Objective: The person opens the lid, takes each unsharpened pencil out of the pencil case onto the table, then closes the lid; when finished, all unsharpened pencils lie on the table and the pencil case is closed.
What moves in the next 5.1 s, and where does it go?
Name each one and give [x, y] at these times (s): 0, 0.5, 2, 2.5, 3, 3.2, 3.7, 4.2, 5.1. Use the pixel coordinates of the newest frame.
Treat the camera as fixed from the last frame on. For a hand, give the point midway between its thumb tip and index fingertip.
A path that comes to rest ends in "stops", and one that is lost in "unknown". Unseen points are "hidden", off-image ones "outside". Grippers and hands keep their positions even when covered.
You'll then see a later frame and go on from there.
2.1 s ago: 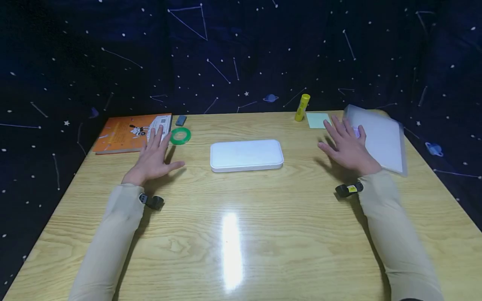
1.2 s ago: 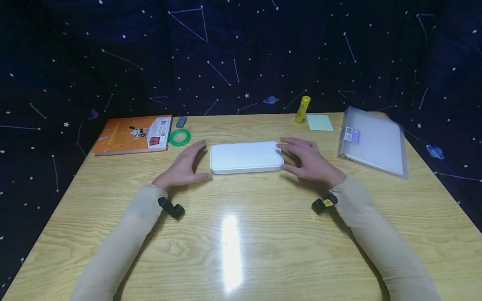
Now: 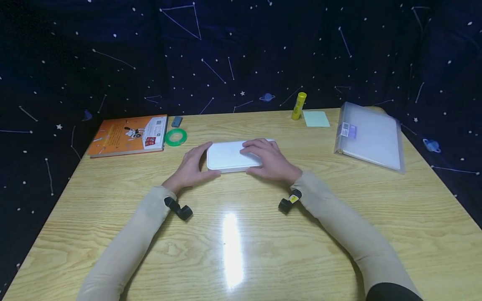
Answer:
right hand: [248, 161] [248, 161] [249, 154] [249, 156] [252, 156] [253, 148] [253, 124] [252, 121] [264, 138]

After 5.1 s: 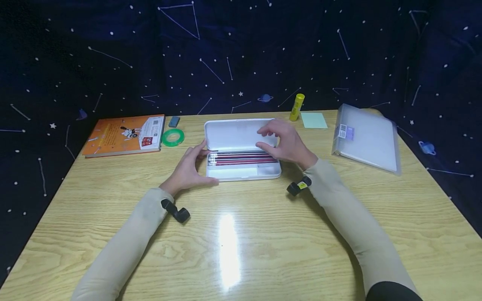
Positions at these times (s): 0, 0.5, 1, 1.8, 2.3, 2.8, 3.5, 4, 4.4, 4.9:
red unsharpened pencil: hidden [242, 157] [242, 157] [242, 157] [242, 154] [243, 154] [289, 149] [299, 150] [306, 153] [313, 160]
right hand: [262, 139] [271, 156] [272, 157] [272, 154] [273, 154] [276, 154] [318, 150] [328, 151] [336, 154] [342, 158]

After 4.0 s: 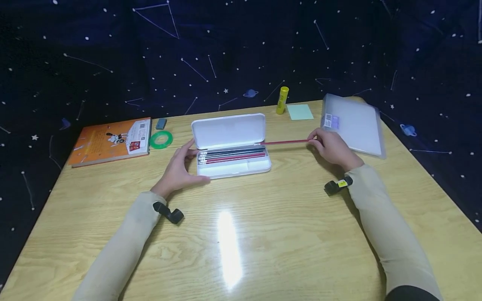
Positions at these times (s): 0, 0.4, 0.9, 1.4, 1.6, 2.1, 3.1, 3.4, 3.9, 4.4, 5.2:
red unsharpened pencil: [285, 142] [293, 145] [300, 151] stops
dark blue unsharpened pencil: hidden hidden hidden hidden hidden hidden [230, 155] [231, 154] [231, 151] [264, 144] [302, 153]
right hand: [314, 141] [322, 144] [328, 147] [326, 150] [323, 149] [302, 147] [259, 150] [259, 150] [266, 145] [294, 142] [333, 150]

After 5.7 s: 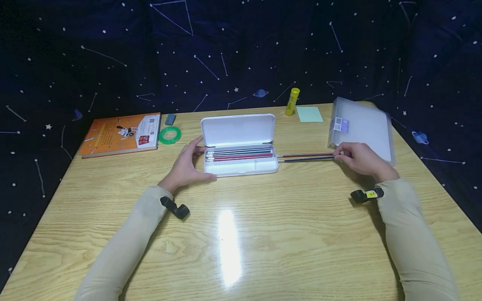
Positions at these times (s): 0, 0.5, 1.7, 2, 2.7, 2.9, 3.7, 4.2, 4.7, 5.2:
dark blue unsharpened pencil: hidden hidden [239, 154] [239, 154] [240, 151] [248, 149] [307, 161] [316, 170] [312, 167] [310, 164]
right hand: [339, 157] [332, 157] [269, 149] [268, 152] [272, 149] [279, 147] [330, 159] [341, 168] [338, 168] [335, 165]

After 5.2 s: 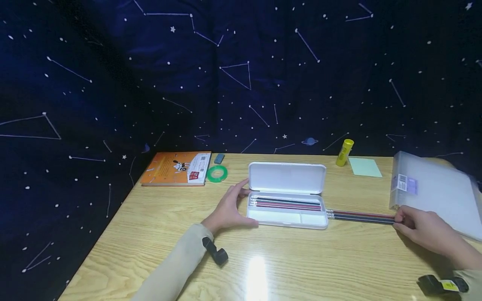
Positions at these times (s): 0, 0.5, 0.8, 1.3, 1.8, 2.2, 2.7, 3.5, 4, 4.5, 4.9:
dark blue unsharpened pencil: hidden hidden [286, 201] [286, 201] [285, 200] [286, 198] [290, 195] [360, 209] [368, 220] stops
right hand: [399, 225] [380, 217] [351, 205] [316, 199] [311, 202] [312, 202] [320, 199] [394, 217] [403, 224] [400, 224] [394, 222]

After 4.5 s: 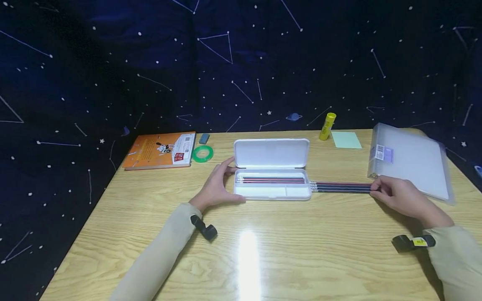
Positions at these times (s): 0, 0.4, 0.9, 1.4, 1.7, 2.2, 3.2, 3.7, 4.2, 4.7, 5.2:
green unsharpened pencil: [270, 177] [270, 177] [270, 177] [270, 177] [271, 178] [271, 173] [337, 184] [354, 194] [350, 195] stops
right hand: [377, 193] [371, 192] [335, 180] [299, 177] [297, 178] [300, 175] [367, 189] [386, 196] [381, 195] [377, 194] [341, 186]

